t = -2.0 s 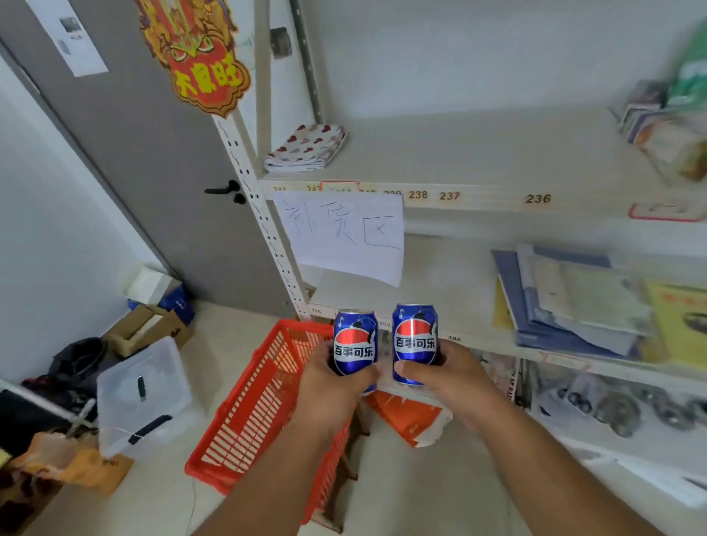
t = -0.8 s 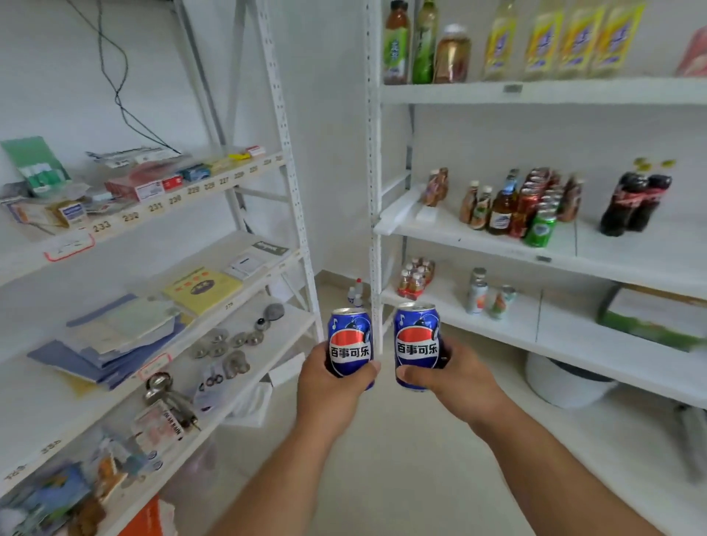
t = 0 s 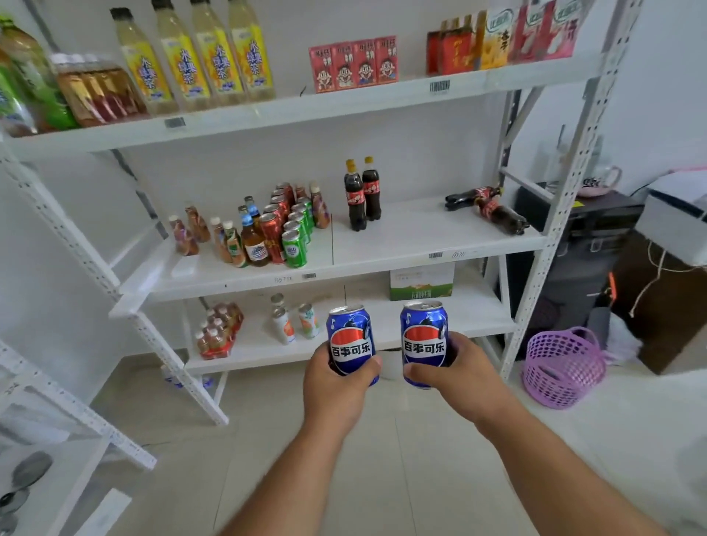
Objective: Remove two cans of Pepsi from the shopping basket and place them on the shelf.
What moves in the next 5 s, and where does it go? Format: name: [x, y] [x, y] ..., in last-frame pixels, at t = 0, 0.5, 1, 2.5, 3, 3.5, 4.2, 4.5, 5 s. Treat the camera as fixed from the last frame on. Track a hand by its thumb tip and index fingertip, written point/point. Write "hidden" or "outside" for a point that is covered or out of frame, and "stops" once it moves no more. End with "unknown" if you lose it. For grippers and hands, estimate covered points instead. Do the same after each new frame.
blue Pepsi can: [351, 344] [378, 284] [413, 247] [405, 228] [407, 234] [406, 231] [403, 214] stops
blue Pepsi can: [424, 341] [428, 274] [461, 231] [431, 212] [430, 215] [428, 215] [423, 200] stops
left hand: [381, 361]/[357, 343] [400, 291]/[381, 279] [435, 250]/[422, 241] [420, 228]/[408, 220] [418, 237]/[406, 224] [412, 235]/[402, 225] [410, 217]/[401, 211] [409, 220]/[399, 213] [405, 227]/[385, 221]
right hand: [406, 373]/[420, 344] [415, 297]/[428, 279] [450, 251]/[455, 242] [426, 231]/[431, 218] [433, 232]/[434, 225] [429, 228]/[432, 225] [426, 215]/[427, 214] [427, 215]/[429, 214] [417, 220]/[428, 216]

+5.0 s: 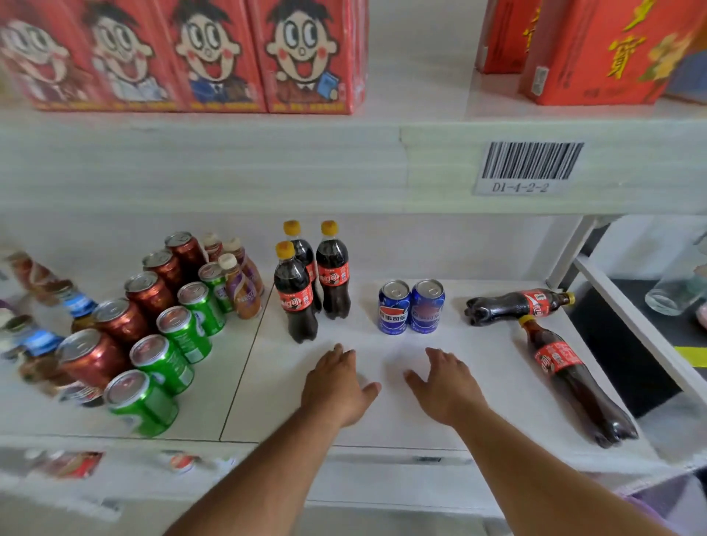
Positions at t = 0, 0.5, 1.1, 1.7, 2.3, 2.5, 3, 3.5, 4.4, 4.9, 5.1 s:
left hand: [378, 376]/[348, 342] [328, 467]/[280, 434] outside unknown
right hand: [406, 365]/[430, 344] [350, 443]/[359, 386] outside unknown

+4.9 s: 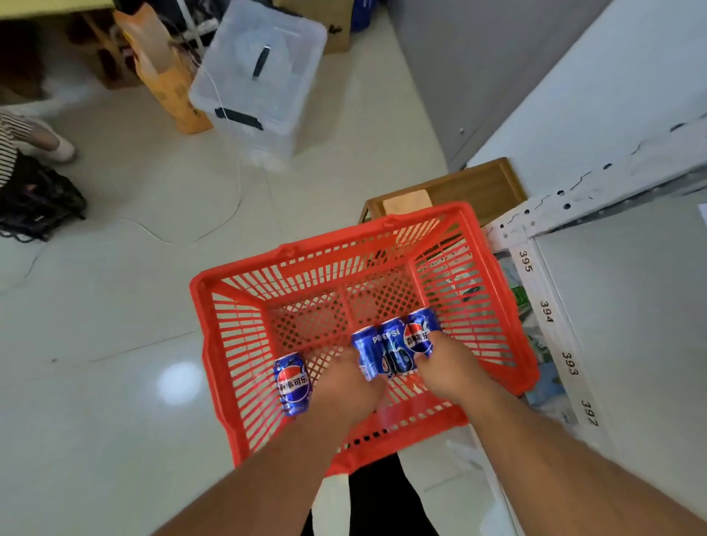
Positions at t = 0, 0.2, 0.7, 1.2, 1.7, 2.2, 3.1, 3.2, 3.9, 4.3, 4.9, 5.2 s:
blue Pepsi can: [370, 351] [371, 347] [358, 358] [345, 362] [341, 363] [343, 347] [492, 474] outside hidden hidden hidden hidden
blue Pepsi can: [398, 345] [398, 345] [388, 344] [377, 347] [370, 346] [382, 335] outside outside hidden hidden hidden hidden
left hand: [382, 374]/[362, 356] [394, 349]/[354, 341] [371, 365]/[334, 353] [365, 378]/[329, 361] [359, 373]/[325, 358] [359, 372]/[343, 353] outside/[532, 485] outside unknown
right hand: [418, 354]/[423, 350] [416, 347]/[421, 342] [383, 357]/[400, 341] [369, 376]/[381, 346] [358, 376]/[372, 349] [365, 366]/[373, 346] outside outside unknown

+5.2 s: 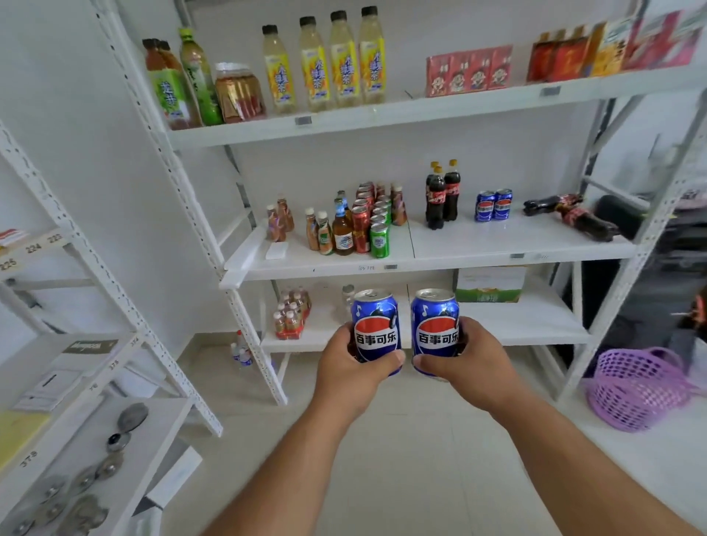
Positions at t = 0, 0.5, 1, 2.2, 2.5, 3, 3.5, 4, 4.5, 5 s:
blue Pepsi can: [376, 329] [449, 284] [463, 249] [510, 207] [502, 210] [499, 212] [496, 218] [495, 220] [492, 212] [490, 211]
blue Pepsi can: [435, 329] [506, 291] [508, 254] [540, 216] [529, 219] [523, 214] [519, 216] [517, 218] [510, 211] [509, 209]
left hand: [404, 357]/[379, 325] [469, 311]/[451, 288] [479, 273]/[465, 255] [521, 225]/[511, 213] [511, 227]/[503, 217] [510, 228]/[497, 218] [509, 232]/[490, 220] [499, 238]/[486, 227] [496, 226]/[483, 218] [495, 225]/[481, 218]
right hand: [416, 363]/[434, 328] [485, 316]/[505, 293] [490, 275]/[509, 257] [529, 231]/[537, 222] [520, 235]/[526, 226] [515, 230]/[524, 219] [509, 228]/[517, 217] [518, 229]/[522, 228] [511, 222]/[514, 223] [509, 220]/[514, 220]

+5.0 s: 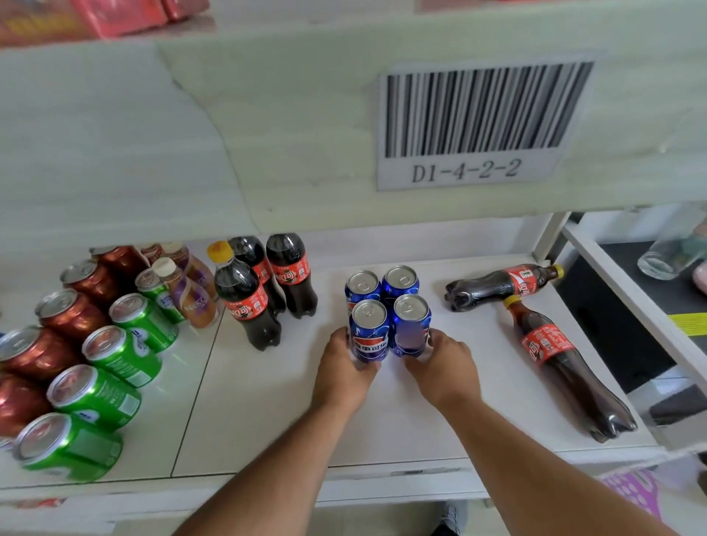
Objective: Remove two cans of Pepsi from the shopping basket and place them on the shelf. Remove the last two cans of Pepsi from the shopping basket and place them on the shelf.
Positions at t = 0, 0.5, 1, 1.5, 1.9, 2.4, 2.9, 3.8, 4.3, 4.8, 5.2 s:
left hand: [380, 359]/[356, 330] [322, 402]/[290, 360] outside unknown
right hand: [410, 350]/[422, 340] [366, 401]/[391, 366] outside/[254, 489] outside unknown

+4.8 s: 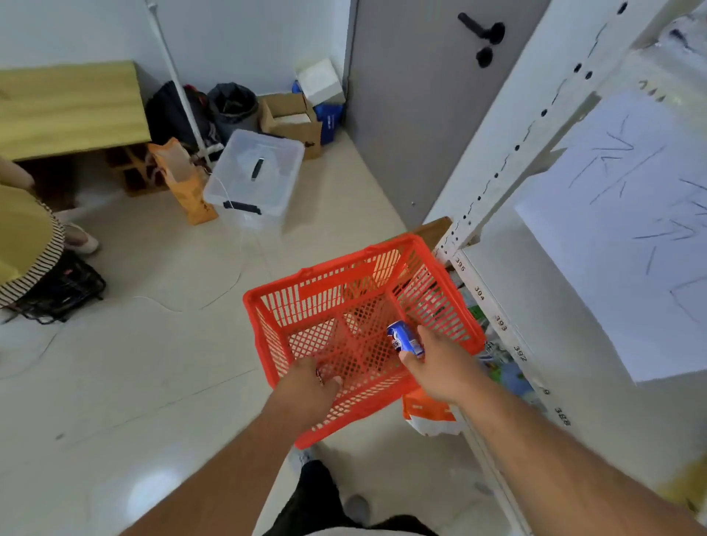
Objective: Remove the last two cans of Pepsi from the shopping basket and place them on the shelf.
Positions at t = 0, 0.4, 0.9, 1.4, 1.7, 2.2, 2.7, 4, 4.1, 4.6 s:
blue Pepsi can: [309, 379] [309, 379] [307, 374] [314, 374] [325, 364] [332, 353] [335, 354] [394, 263] [419, 268] [668, 488]
blue Pepsi can: [405, 340] [405, 340] [398, 335] [387, 350] [372, 358] [359, 358] [361, 356] [447, 279] [477, 287] outside
left hand: [338, 375]/[327, 363] [334, 372]/[324, 373] [331, 375]/[320, 377] [335, 382]/[317, 374] [339, 376]/[322, 363] [346, 366]/[330, 357] [349, 362]/[332, 359] [408, 302]/[396, 259] [431, 312]/[420, 265] outside/[644, 466]
right hand: [402, 349]/[418, 333] [396, 341]/[404, 337] [395, 356]/[399, 351] [388, 362]/[387, 348] [374, 367]/[375, 356] [362, 368]/[358, 355] [357, 373]/[356, 363] [417, 296]/[436, 265] [442, 305]/[470, 275] outside

